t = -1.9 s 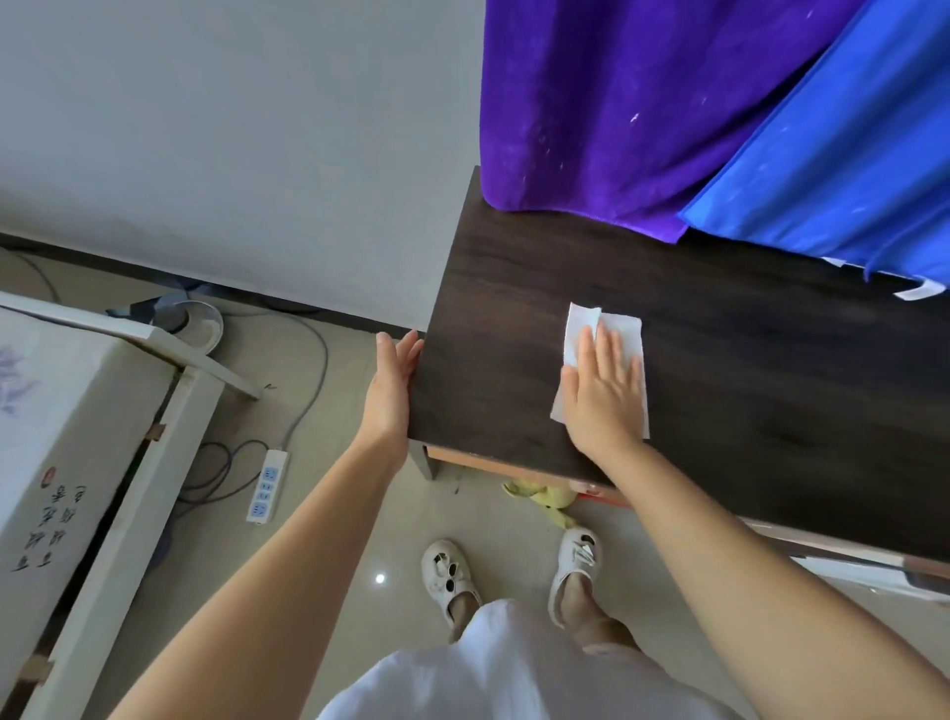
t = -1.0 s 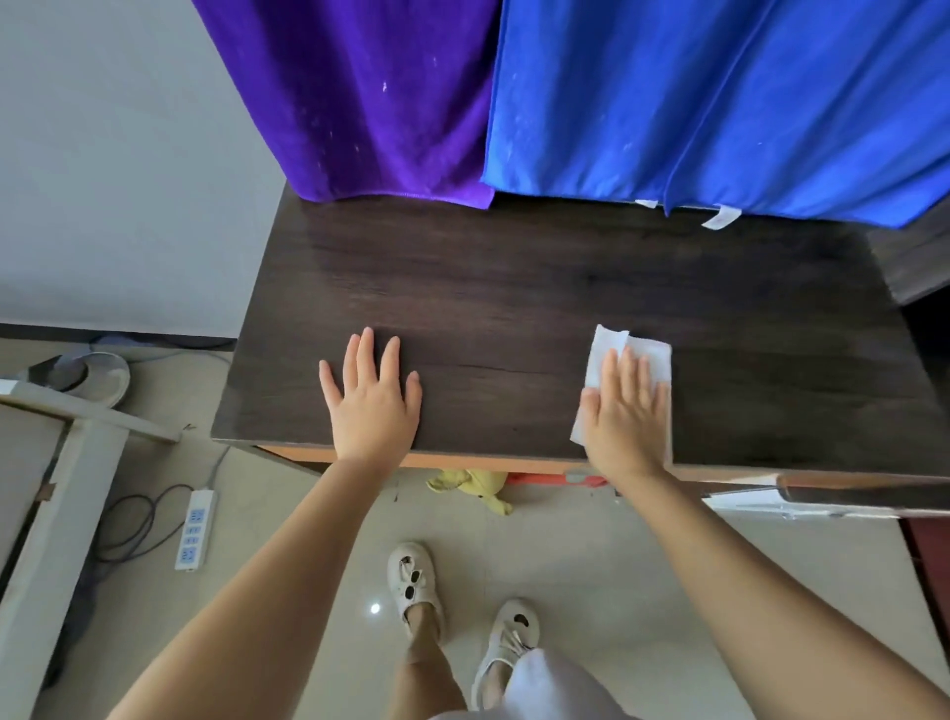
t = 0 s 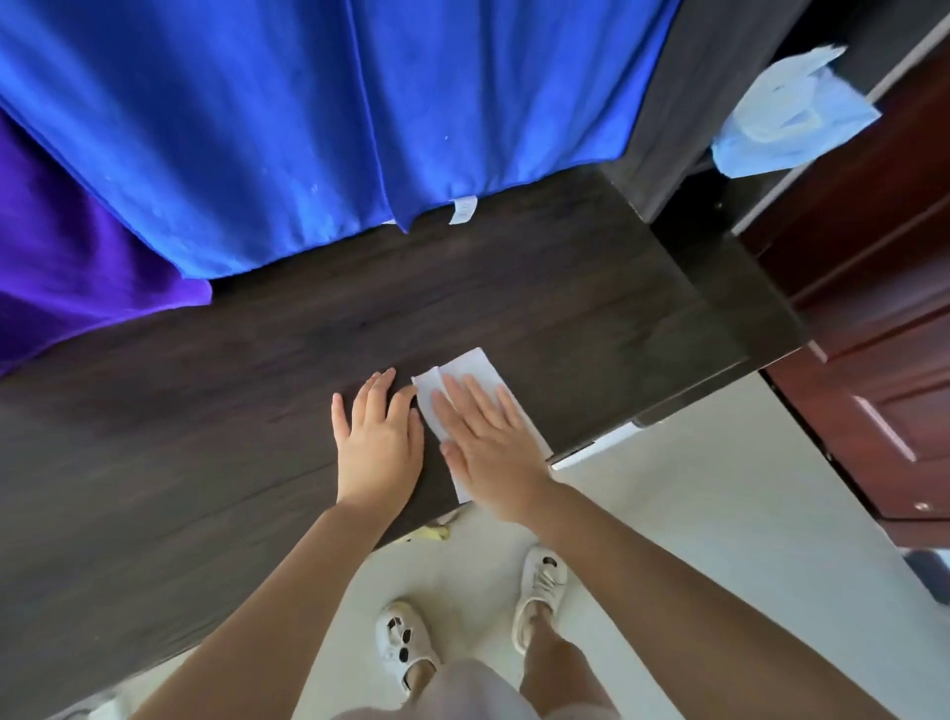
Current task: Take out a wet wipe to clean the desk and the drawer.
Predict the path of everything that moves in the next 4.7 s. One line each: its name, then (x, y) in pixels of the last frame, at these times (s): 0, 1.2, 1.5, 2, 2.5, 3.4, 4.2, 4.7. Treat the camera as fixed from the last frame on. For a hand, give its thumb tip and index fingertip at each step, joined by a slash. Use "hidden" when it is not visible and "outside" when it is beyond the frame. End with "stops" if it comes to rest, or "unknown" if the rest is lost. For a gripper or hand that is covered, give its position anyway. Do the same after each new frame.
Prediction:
white wet wipe: (475, 413) (602, 214) (521, 235) (638, 268) (533, 386) (785, 300) (730, 344) (685, 315)
left hand: (406, 410)/(407, 396) (543, 342)/(531, 332) (492, 359)/(481, 349) (459, 389)/(446, 376) (438, 416)/(419, 406) (770, 400)/(762, 382) (718, 413)/(703, 379) (732, 410)/(704, 387)
right hand: (445, 442)/(438, 399) (584, 217)/(593, 188) (495, 241)/(499, 210) (610, 269)/(625, 240) (520, 414)/(502, 389) (795, 291)/(776, 274) (741, 366)/(711, 353) (690, 340)/(663, 320)

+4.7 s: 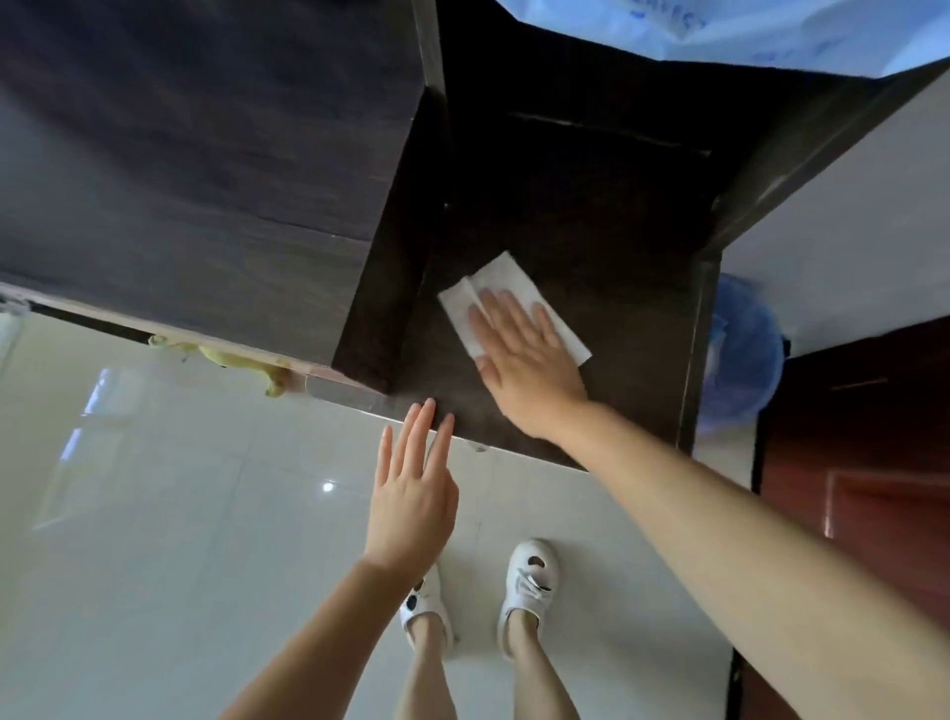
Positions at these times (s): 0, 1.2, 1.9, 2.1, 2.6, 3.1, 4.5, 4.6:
white wet wipe: (511, 318) (553, 237) (528, 179) (600, 202) (546, 420) (388, 409) (498, 325) (492, 371)
left hand: (436, 469)/(442, 419) (463, 395)/(467, 366) (467, 379)/(471, 348) (467, 380)/(469, 351) (411, 456)/(417, 423) (291, 429)/(280, 388) (469, 398)/(452, 365) (459, 404)/(440, 376)
right hand: (483, 351)/(478, 302) (515, 248)/(537, 203) (495, 200)/(502, 148) (569, 217)/(573, 173) (520, 461)/(521, 412) (398, 451)/(375, 406) (492, 358)/(478, 307) (502, 417)/(477, 371)

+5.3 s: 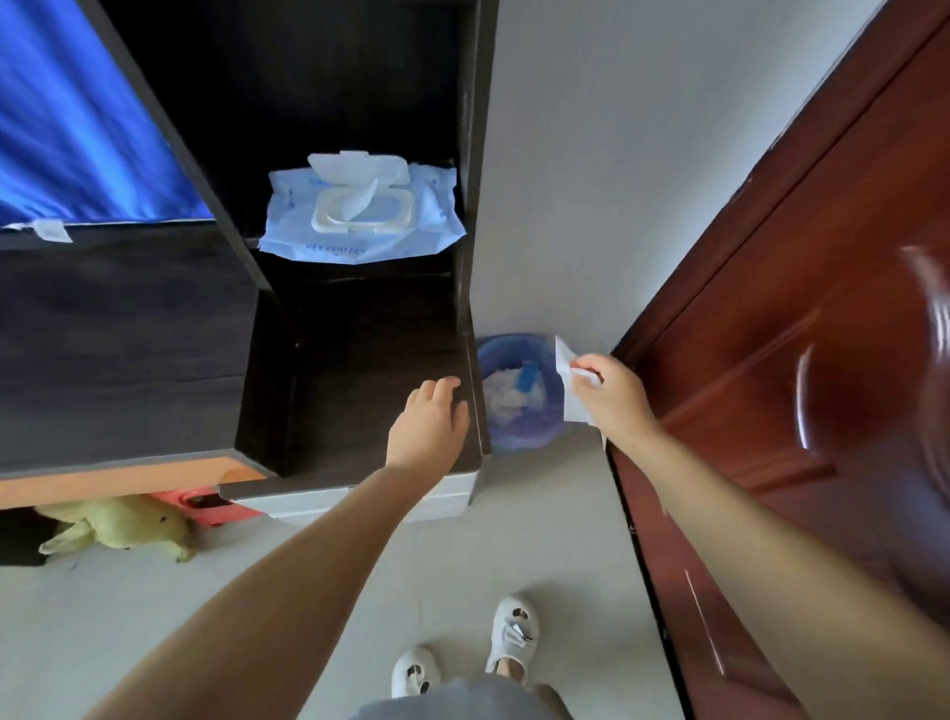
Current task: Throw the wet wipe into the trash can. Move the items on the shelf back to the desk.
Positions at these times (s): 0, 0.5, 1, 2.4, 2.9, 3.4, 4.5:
white wet wipe: (572, 382) (637, 337) (544, 372) hidden hidden hidden hidden
left hand: (460, 394)/(454, 373) (561, 351)/(550, 339) (529, 414)/(525, 408) (559, 276)/(521, 251) (273, 227)/(225, 151) outside outside
right hand: (579, 376)/(566, 377) (645, 331)/(632, 336) (553, 374)/(543, 376) (593, 245)/(575, 227) (404, 163)/(396, 120) outside outside

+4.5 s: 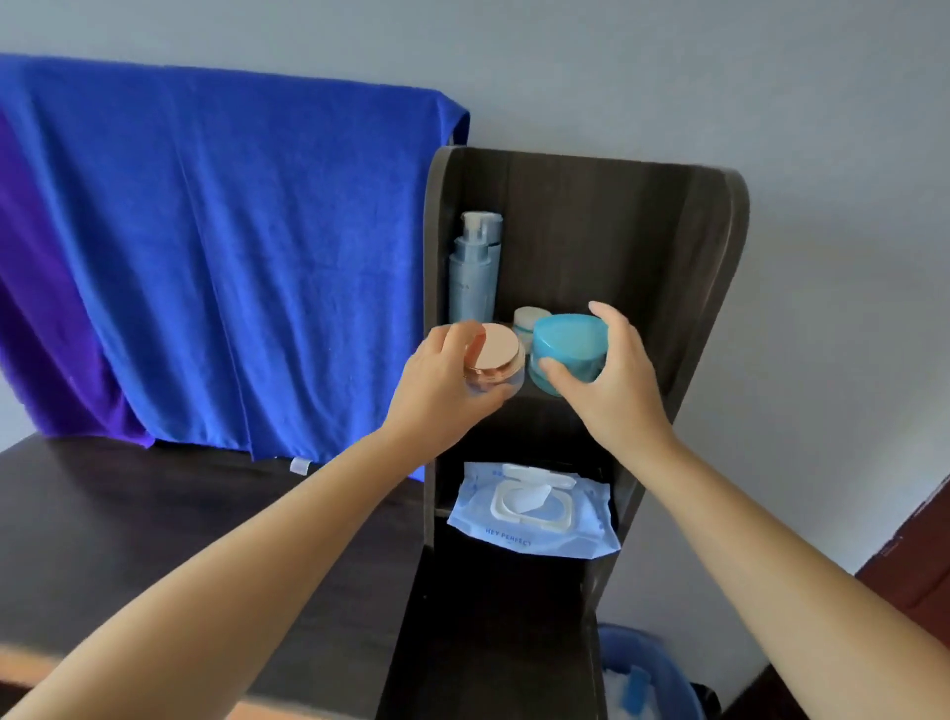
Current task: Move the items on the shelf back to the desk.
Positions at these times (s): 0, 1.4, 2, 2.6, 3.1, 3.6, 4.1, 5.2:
clear jar with rose-gold lid: (496, 358) (354, 482) hidden hidden hidden hidden (348, 481) (348, 481)
teal cream jar: (567, 350) (395, 486) stops
small white jar: (528, 322) (528, 322) (528, 322) (550, 320) (554, 330) (518, 350) (314, 503) hidden
small glass bottle with black cap: hidden hidden (568, 332) (568, 332) (582, 336) (563, 360) (366, 518) hidden
left hand: (518, 382)/(486, 336) (360, 500)/(350, 456) (384, 397)/(385, 378) (555, 314)/(547, 283) (554, 336)/(552, 305) (530, 361)/(522, 313) (320, 509)/(315, 473) (371, 453)/(372, 426)
right hand: (543, 360)/(588, 298) (368, 495)/(415, 466) (407, 425)/(408, 412) (582, 329)/(590, 304) (572, 339)/(585, 319) (549, 369)/(568, 342) (354, 528)/(369, 507) (379, 454)/(389, 438)

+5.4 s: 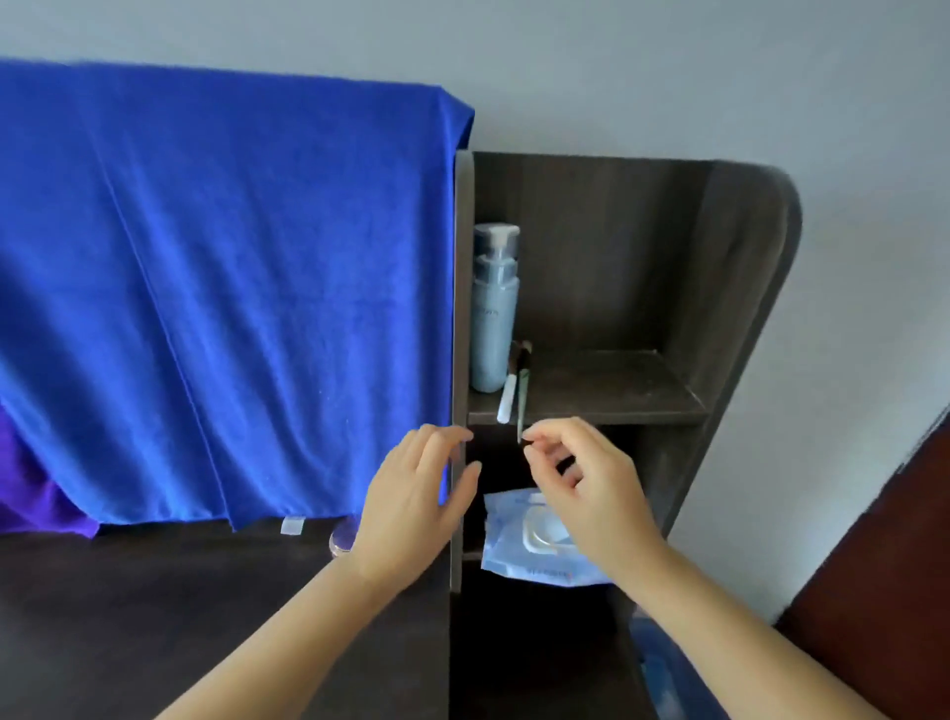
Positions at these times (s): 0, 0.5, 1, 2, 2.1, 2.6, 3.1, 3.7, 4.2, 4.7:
white-handled makeup brush: (509, 390) (512, 378) (519, 384) (261, 586) (268, 581) (305, 575) stops
green-handled makeup brush: (522, 392) (526, 384) (550, 389) (310, 584) (307, 577) (315, 572) (314, 600) stops
light blue cylindrical bottle: (508, 245) (508, 245) (508, 245) (508, 245) (508, 245) (508, 245) (508, 245) (508, 245) (509, 274) (530, 296)
left hand: (475, 461)/(470, 436) (505, 400)/(495, 403) (502, 401)/(508, 407) (232, 637)/(241, 637) (241, 617)/(247, 622) (295, 603)/(281, 608) (339, 490)/(332, 479) (534, 362)/(500, 308) (519, 349)/(470, 312) (533, 354)/(482, 308)
right hand: (525, 451)/(519, 441) (518, 405)/(523, 408) (543, 417)/(548, 400) (309, 644)/(308, 634) (299, 629)/(303, 621) (306, 613)/(319, 610) (382, 519)/(390, 519) (557, 304)/(554, 288) (501, 311)/(491, 288) (519, 313)/(516, 293)

